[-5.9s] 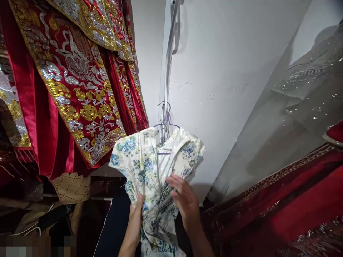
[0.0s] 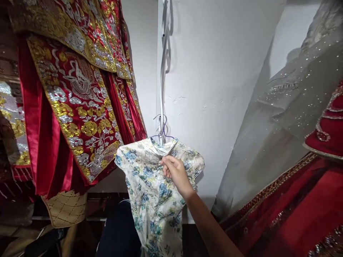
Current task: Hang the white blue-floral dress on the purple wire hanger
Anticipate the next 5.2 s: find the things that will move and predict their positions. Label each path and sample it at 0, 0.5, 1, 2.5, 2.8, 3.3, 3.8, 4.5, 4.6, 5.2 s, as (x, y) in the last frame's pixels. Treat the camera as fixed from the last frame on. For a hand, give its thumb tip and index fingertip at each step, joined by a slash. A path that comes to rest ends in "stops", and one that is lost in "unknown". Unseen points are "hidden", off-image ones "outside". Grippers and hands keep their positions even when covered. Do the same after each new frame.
white blue-floral dress: (157, 193) (157, 206) (158, 200) (168, 241) (157, 233) (151, 209) (152, 202) (149, 205) (152, 206) (169, 196)
purple wire hanger: (162, 138) (162, 138) (162, 138) (162, 138) (162, 138) (162, 138) (166, 148) (169, 151) (170, 150) (164, 138)
right hand: (164, 159)/(161, 165) (166, 159)/(164, 166) (165, 158)/(163, 165) (179, 204)/(165, 207) (160, 212)/(155, 204) (171, 161)/(168, 158) (188, 170)/(187, 171) (180, 179)/(175, 178) (181, 180)/(174, 169) (204, 148)/(199, 150)

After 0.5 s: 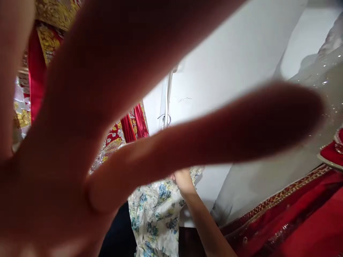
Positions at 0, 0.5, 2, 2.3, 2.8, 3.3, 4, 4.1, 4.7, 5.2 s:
white blue-floral dress: (156, 207) (158, 201) (166, 244) (155, 234) (150, 209) (151, 202) (148, 205) (151, 206) (169, 198) (172, 200)
purple wire hanger: (167, 121) (167, 121) (167, 121) (167, 121) (167, 121) (169, 149) (171, 152) (173, 151) (167, 139) (168, 139)
right hand: (169, 159)/(166, 167) (167, 159)/(165, 166) (179, 207)/(164, 208) (160, 213)/(155, 205) (173, 162)/(169, 159) (190, 173)/(189, 174) (181, 181)/(176, 180) (182, 183)/(176, 170) (209, 151)/(202, 153) (219, 153)/(212, 155)

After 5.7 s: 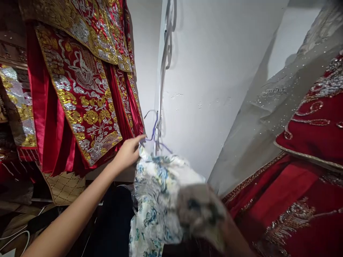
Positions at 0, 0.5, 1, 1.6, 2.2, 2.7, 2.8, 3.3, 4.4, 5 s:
white blue-floral dress: (163, 201) (132, 224) (141, 189) (147, 180) (148, 190) (145, 184) (144, 185) (139, 186) (150, 182) (150, 186)
purple wire hanger: (155, 141) (120, 195) (140, 138) (151, 128) (151, 136) stops
left hand: (142, 148)/(148, 140) (154, 175)/(153, 185) unknown
right hand: (207, 203)/(195, 185) (172, 195)/(173, 185) (186, 143)/(183, 144) (194, 143)/(192, 142) (165, 190)/(163, 198) (155, 190)/(159, 195) (154, 189)/(156, 189) (153, 192)/(156, 202) (160, 145)/(157, 151) (159, 151)/(154, 156)

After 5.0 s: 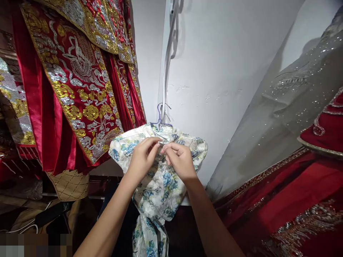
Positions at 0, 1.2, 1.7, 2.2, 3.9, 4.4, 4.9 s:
white blue-floral dress: (157, 186) (157, 203) (156, 223) (156, 209) (164, 182) (164, 179) (150, 200)
purple wire hanger: (161, 126) (161, 126) (161, 126) (161, 126) (158, 125) (156, 123) (120, 147)
left hand: (158, 147)/(162, 142) (138, 187)/(141, 186) (152, 195)/(157, 179) (148, 209)/(146, 211) (128, 134)/(131, 133) (129, 134)/(123, 144) (129, 140)/(132, 143)
right hand: (165, 148)/(160, 153) (170, 185)/(165, 189) (156, 194)/(155, 194) (166, 151)/(161, 144) unknown

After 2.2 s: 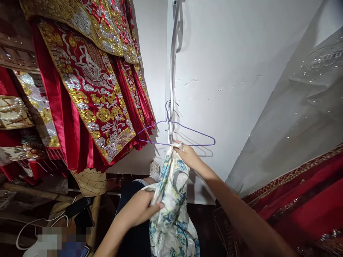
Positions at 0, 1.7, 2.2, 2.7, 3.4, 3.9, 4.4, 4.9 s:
white blue-floral dress: (170, 207) (177, 180) (177, 177) (164, 198) (136, 202) (161, 174) (165, 182) (163, 186)
purple wire hanger: (173, 133) (167, 123) (165, 121) (131, 146) (155, 157) (169, 126) (174, 134) (174, 134)
left hand: (163, 206)/(160, 208) (139, 133)/(141, 132) (139, 134)/(134, 143) (139, 140)/(143, 142) unknown

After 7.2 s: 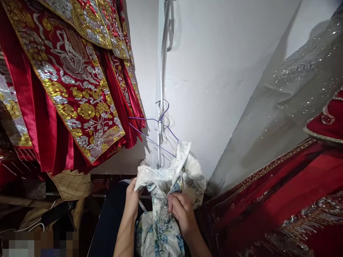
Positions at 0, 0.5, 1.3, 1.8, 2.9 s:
white blue-floral dress: (163, 200) (166, 224) (157, 199) (154, 191) (165, 180)
purple wire hanger: (158, 131) (158, 131) (158, 131) (176, 136) (165, 125)
left hand: (146, 182)/(146, 179) (172, 183)/(176, 178) (143, 192)/(138, 190) (141, 138)/(148, 131) (132, 136)/(129, 141)
right hand: (172, 192)/(172, 210) (170, 192)/(163, 188) (173, 149)/(170, 150) (186, 162)/(181, 151) (213, 138)/(200, 137)

